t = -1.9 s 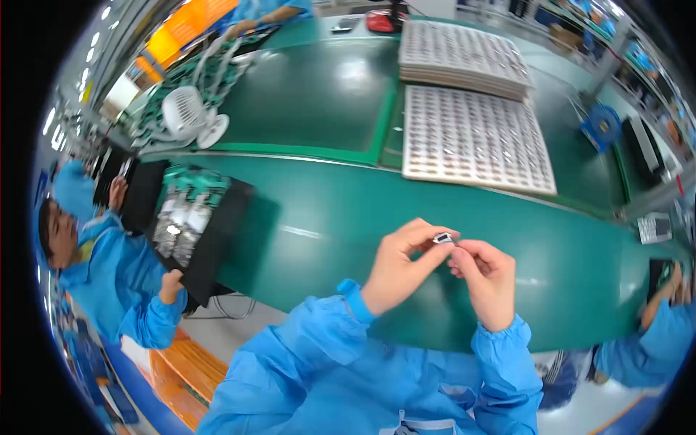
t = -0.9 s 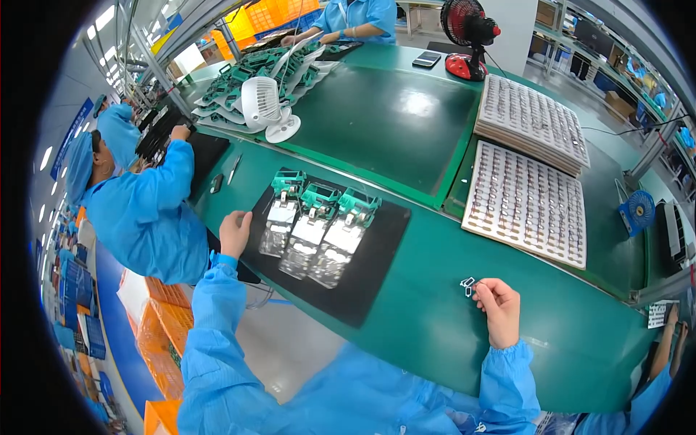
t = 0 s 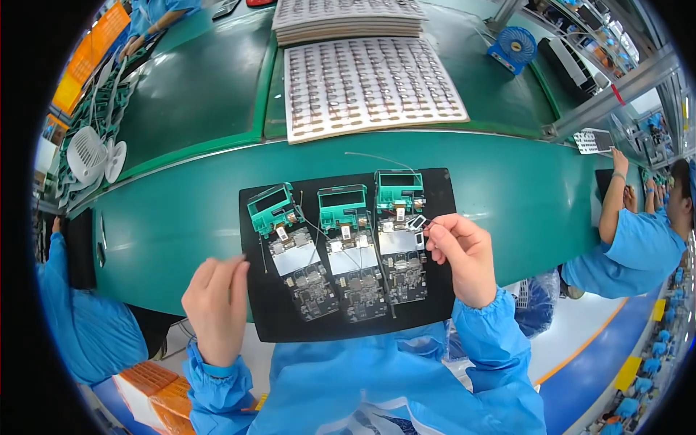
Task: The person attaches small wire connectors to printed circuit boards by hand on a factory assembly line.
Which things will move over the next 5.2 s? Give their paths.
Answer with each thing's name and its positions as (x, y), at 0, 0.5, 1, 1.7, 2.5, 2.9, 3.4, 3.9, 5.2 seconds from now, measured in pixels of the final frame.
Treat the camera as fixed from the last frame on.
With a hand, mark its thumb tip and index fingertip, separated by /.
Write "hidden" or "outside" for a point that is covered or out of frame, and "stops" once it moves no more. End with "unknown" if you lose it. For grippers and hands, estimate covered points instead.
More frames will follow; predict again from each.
bunch of small wired components: (418, 228) (402, 280) (397, 277) (396, 240) (388, 215) (389, 212) (419, 220) (346, 232) (368, 259)
left hand: (244, 273)/(244, 263) (382, 276)/(397, 268) (381, 273)/(396, 268) (372, 245)/(385, 236) (378, 201)/(381, 194) (358, 215)/(383, 196) (350, 215)/(385, 193) (328, 231)/(334, 221) (308, 253)/(327, 217)
right hand: (433, 229)/(424, 229) (416, 270)/(404, 271) (417, 275)/(410, 266) (407, 264)/(398, 253) (399, 229)/(395, 220) (401, 225)/(400, 217) (425, 218)/(420, 209) (355, 247)/(355, 241) (375, 247)/(367, 243)

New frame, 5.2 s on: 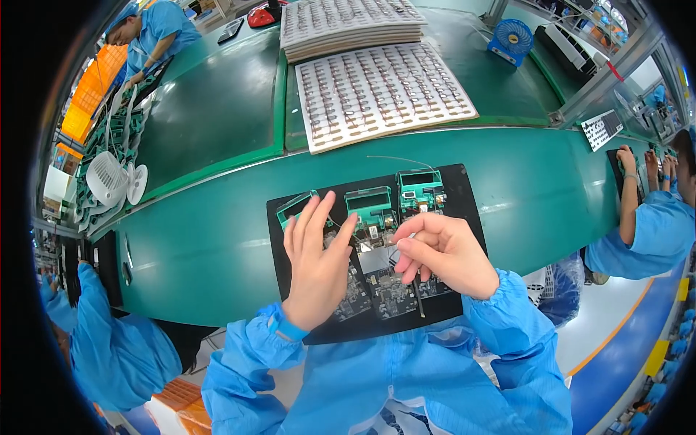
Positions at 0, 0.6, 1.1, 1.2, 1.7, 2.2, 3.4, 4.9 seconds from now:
bunch of small wired components: (396, 254) (313, 252) (299, 233) (300, 233) hidden hidden hidden hidden
left hand: (338, 255)/(354, 218) (303, 262)/(303, 251) (291, 234)/(291, 226) (293, 234)/(294, 223) (282, 249)/(291, 224) (271, 253)/(287, 224) (283, 241)/(286, 233) (264, 268)/(270, 259)
right hand: (401, 242)/(394, 240) (330, 259)/(331, 258) (315, 245)/(318, 242) (318, 245)/(321, 242) (417, 201)/(414, 196) (413, 201)/(414, 204) (366, 230)/(362, 226) (505, 299)/(508, 300)

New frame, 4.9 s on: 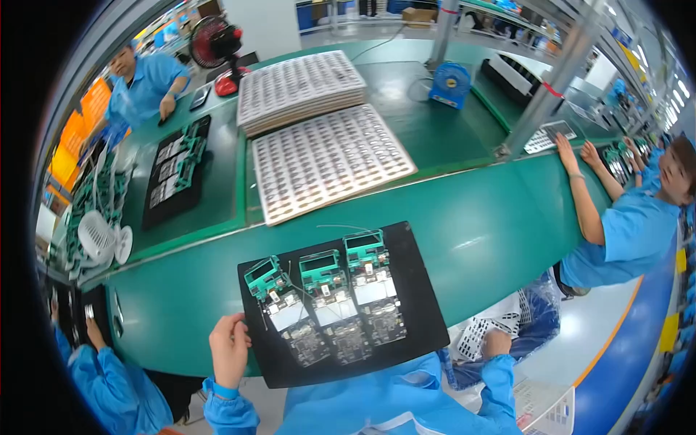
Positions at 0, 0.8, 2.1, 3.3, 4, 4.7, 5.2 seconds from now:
black tray with three circuit boards: (340, 306) (485, 243) (549, 162) hidden hidden hidden hidden
black tray with three circuit boards: (176, 170) (176, 170) (172, 188) (260, 327) (268, 325) (328, 302) (363, 268)
left hand: (236, 329)/(241, 321) (444, 261)/(436, 246) (153, 232)/(145, 241) (344, 378)/(362, 382) (272, 381)/(281, 384) (324, 368)/(335, 363) (358, 327)/(384, 331)
right hand: (476, 331)/(479, 332) (523, 293)/(522, 297) (395, 330)/(401, 331) (358, 290)/(354, 268) (257, 300)/(235, 265) (433, 218)/(436, 215) (390, 156)/(395, 156)

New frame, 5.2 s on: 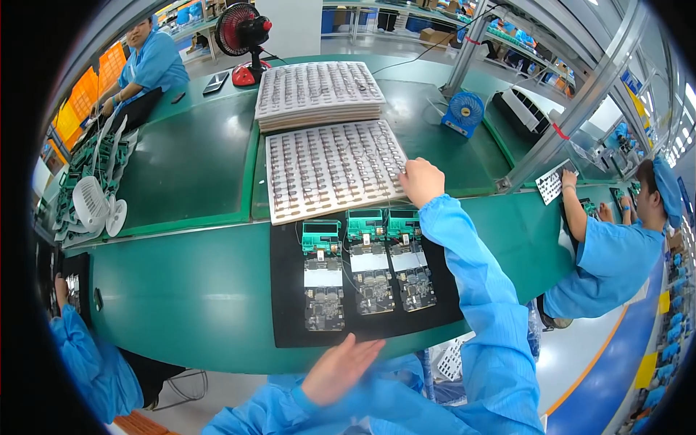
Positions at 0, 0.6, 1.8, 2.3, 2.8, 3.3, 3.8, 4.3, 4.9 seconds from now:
bunch of small wired components: hidden (405, 172) (411, 165) (394, 241) (388, 249) (386, 239) (386, 248) (387, 274) (343, 243)
left hand: (351, 334)/(375, 342) (355, 346)/(377, 350) (334, 357)/(347, 350) (370, 253)/(372, 225) (379, 244)/(383, 236) (379, 233)/(378, 230) (367, 247)/(380, 231) (374, 266)/(383, 249) (336, 230)/(338, 225)
right hand: (403, 173)/(408, 174) (409, 172)/(412, 173) (414, 164)/(411, 166) (406, 236)/(399, 238) (397, 261)/(395, 258) (394, 252)/(394, 248) (397, 253)/(396, 252) (396, 270)/(390, 274) (346, 248)/(350, 252)

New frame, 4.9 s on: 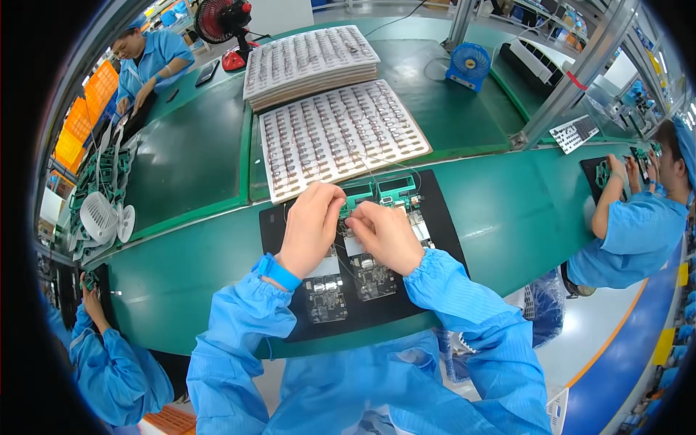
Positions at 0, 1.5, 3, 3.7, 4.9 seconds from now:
bunch of small wired components: (347, 215) (353, 230) (304, 237) hidden hidden
left hand: (338, 202)/(339, 196) (320, 230)/(342, 205) (294, 238)/(294, 233) (291, 244)/(297, 230) (283, 243)/(289, 234)
right hand: (351, 220)/(357, 223) (357, 229)/(358, 224) (315, 247)/(318, 243) (393, 204)/(397, 204) (347, 217)/(345, 214)

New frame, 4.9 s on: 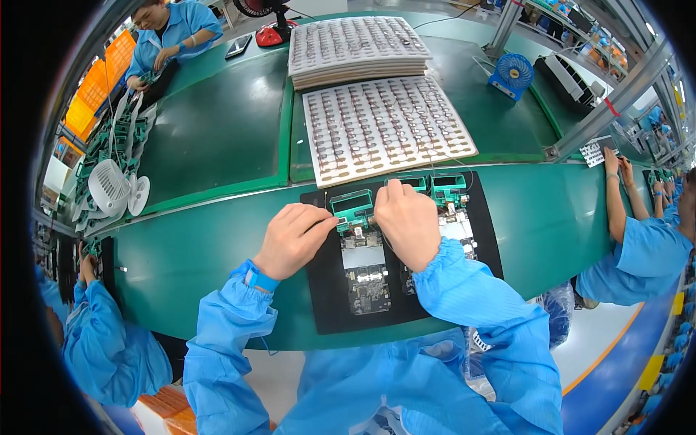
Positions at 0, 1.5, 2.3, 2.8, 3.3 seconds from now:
black tray with three circuit boards: (400, 252) (407, 249) (549, 220) (556, 219) (556, 219)
left hand: (323, 230)/(333, 221) (288, 256)/(293, 247) (508, 241)/(507, 216) (428, 256)/(438, 249) (406, 253)/(415, 245)
right hand: (391, 210)/(390, 206) (498, 326)/(504, 328) (523, 296)/(526, 284) (522, 327)/(530, 330) (394, 236)/(396, 235)

